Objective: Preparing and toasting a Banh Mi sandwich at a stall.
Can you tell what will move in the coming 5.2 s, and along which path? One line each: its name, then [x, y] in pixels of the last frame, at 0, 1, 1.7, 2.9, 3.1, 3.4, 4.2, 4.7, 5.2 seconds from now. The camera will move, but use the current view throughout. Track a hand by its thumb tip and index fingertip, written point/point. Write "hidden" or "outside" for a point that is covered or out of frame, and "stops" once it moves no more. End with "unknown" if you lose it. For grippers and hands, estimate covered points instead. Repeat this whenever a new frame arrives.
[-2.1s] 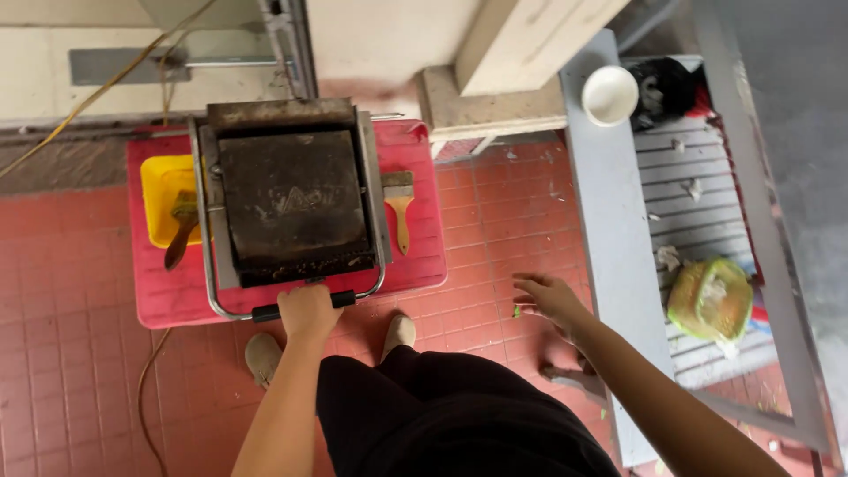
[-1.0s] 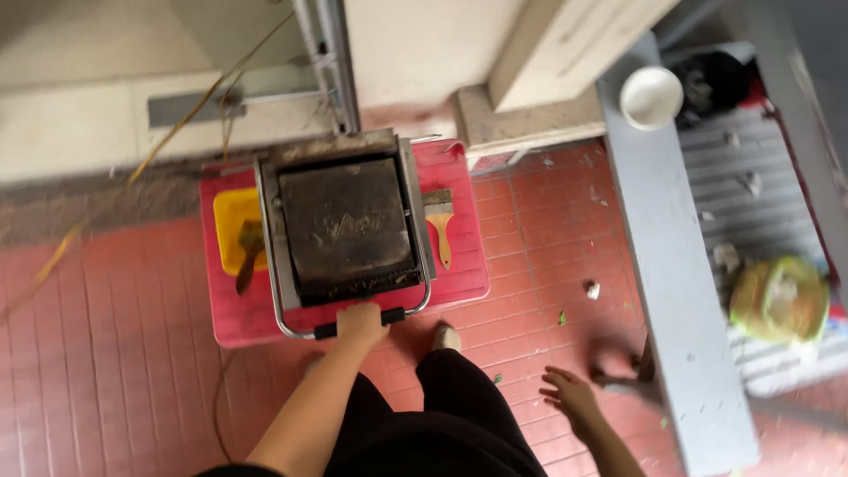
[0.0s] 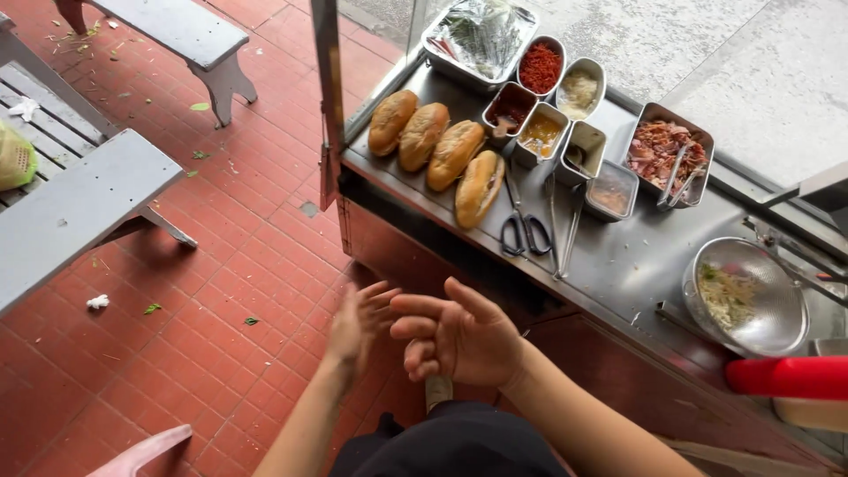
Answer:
metal slotted tongs: [564, 228] [564, 228] [564, 228] [564, 228] [564, 228] [564, 228] [596, 278] [421, 258] outside
filled banh mi baguette: [392, 122] [392, 122] [392, 122] [392, 122] [392, 122] [392, 122] [438, 168] [301, 239] outside
left hand: [348, 283]/[388, 280] outside outside [450, 439]/[425, 417] [449, 348]/[438, 331] [402, 205]/[392, 197] [439, 185]/[417, 182] [251, 241]/[282, 232] outside
right hand: [447, 281]/[390, 305] [267, 287]/[252, 306] outside [540, 275]/[551, 262] [552, 286]/[565, 274] [543, 292]/[565, 279] [582, 325]/[571, 330] [449, 303]/[437, 285] outside

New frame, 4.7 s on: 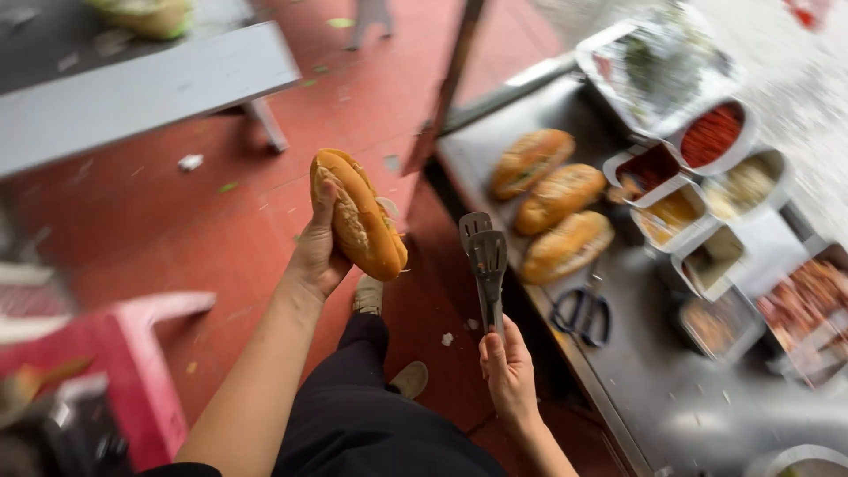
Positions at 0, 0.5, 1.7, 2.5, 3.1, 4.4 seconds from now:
sandwich press lid with handle: [46, 437] [46, 437] outside outside outside outside
metal slotted tongs: [486, 276] [217, 411] [228, 340] outside [217, 407] [176, 101]
filled banh mi baguette: [358, 215] outside [143, 410] hidden hidden hidden
left hand: [320, 185]/[360, 185] outside/[11, 395] outside outside [145, 442]/[115, 465] [42, 201]/[50, 192]
right hand: [489, 338]/[488, 310] [238, 436]/[237, 397] [236, 330]/[243, 327] outside [213, 408]/[225, 392] [162, 132]/[172, 135]

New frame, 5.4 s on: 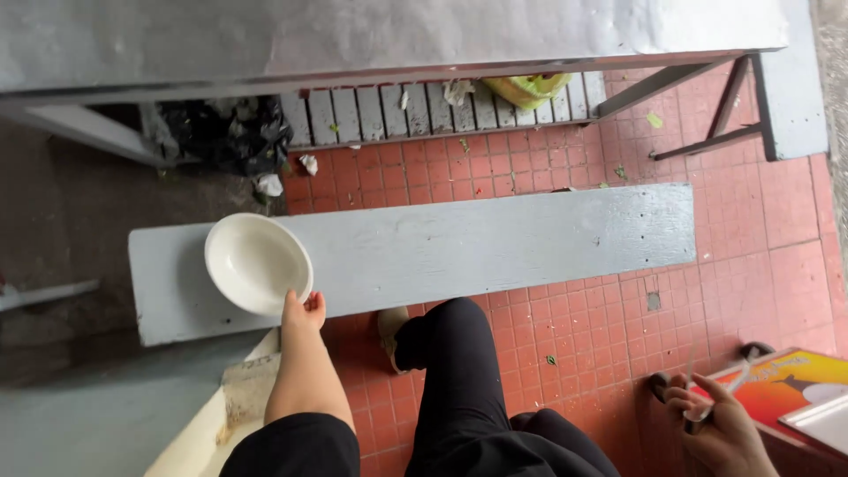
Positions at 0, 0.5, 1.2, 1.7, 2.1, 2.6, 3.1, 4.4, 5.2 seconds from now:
metal slotted tongs: [722, 391] [652, 412] outside outside outside outside outside outside outside
stack of white oval bowls: [258, 264] [447, 267] outside outside outside outside outside outside hidden
left hand: [286, 282]/[301, 285] [413, 298]/[416, 300] [604, 471]/[598, 457] outside outside outside outside outside outside
right hand: [696, 374]/[684, 377] [634, 410]/[623, 411] outside outside outside outside outside outside outside

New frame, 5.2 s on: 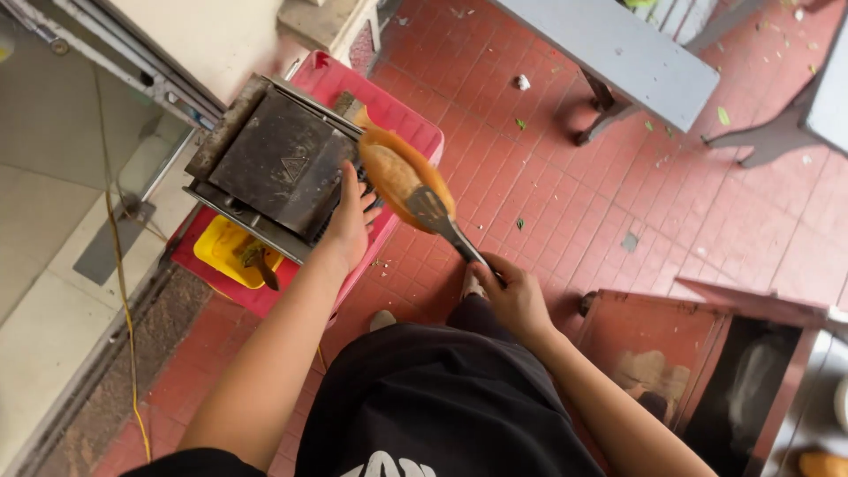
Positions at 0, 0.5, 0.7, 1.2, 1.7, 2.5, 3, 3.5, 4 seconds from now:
sandwich press lid with handle: [282, 162] [292, 193] [263, 164] [266, 152] [311, 188] [308, 213] [312, 216] [315, 152] hidden
metal slotted tongs: [448, 228] [523, 184] [474, 191] [391, 208] [409, 214] [534, 163] [571, 148] [644, 212] [624, 329]
filled banh mi baguette: [405, 179] [483, 162] [437, 175] [360, 196] hidden hidden hidden hidden hidden
left hand: [355, 171]/[376, 181] [350, 217]/[351, 245] [253, 164]/[273, 231] [223, 120]/[250, 195] [436, 253]/[389, 238] [420, 268]/[382, 255] [427, 287]/[382, 269] [443, 203]/[437, 155] [510, 236]/[535, 229]
right hand: [479, 266]/[480, 258] [549, 204]/[551, 203] [506, 206]/[507, 206] [414, 221]/[419, 226] [409, 214]/[414, 216] [551, 174]/[558, 197] [593, 170]/[587, 198] [643, 231]/[612, 248] [571, 325]/[599, 348]

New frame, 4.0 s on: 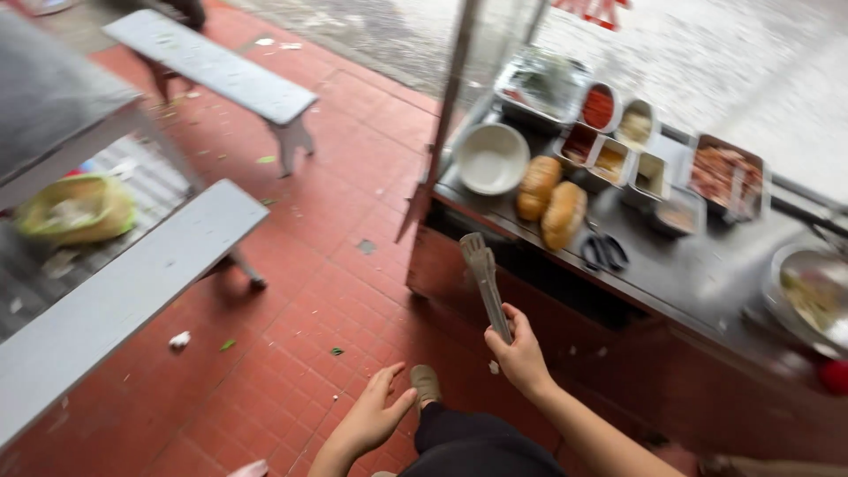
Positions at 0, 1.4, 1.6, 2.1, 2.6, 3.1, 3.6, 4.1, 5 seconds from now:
metal slotted tongs: [486, 285] [698, 324] stops
stainless steel drawer: [530, 262] [530, 262] [530, 262] [542, 283] [550, 280] [607, 304] stops
left hand: [413, 392]/[401, 360] [520, 303]/[516, 300] [455, 307]/[452, 306] [376, 316]/[373, 314] [444, 299]/[442, 298] [481, 330]/[480, 329] [584, 385]/[607, 374] [480, 274]/[494, 279] [498, 247]/[511, 254]
right hand: [490, 332]/[505, 306] [578, 349]/[580, 346] [535, 339]/[529, 338] [535, 321]/[533, 320] [514, 355]/[511, 351] [485, 424]/[481, 426] [564, 313]/[551, 288] [517, 278]/[504, 263] [586, 235]/[556, 232]

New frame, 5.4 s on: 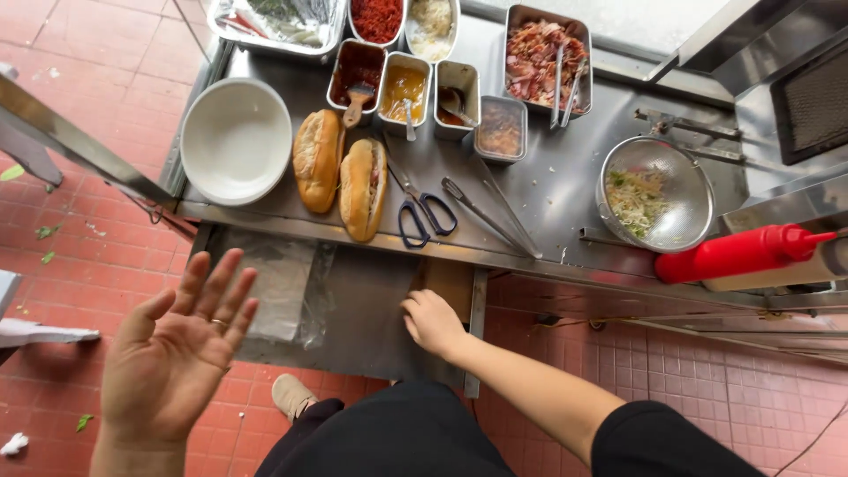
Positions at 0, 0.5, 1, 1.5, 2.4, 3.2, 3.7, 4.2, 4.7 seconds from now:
brown paper bag: [448, 285] [445, 284] [445, 281] [370, 259] outside outside outside outside outside
left hand: [169, 288]/[203, 259] [272, 308]/[267, 252] [238, 319]/[248, 279] [393, 291]/[362, 253] outside outside outside outside outside
right hand: [399, 326]/[395, 309] [446, 324]/[443, 304] [448, 301]/[462, 301] [390, 283]/[358, 296] [131, 412]/[126, 407] outside outside outside outside

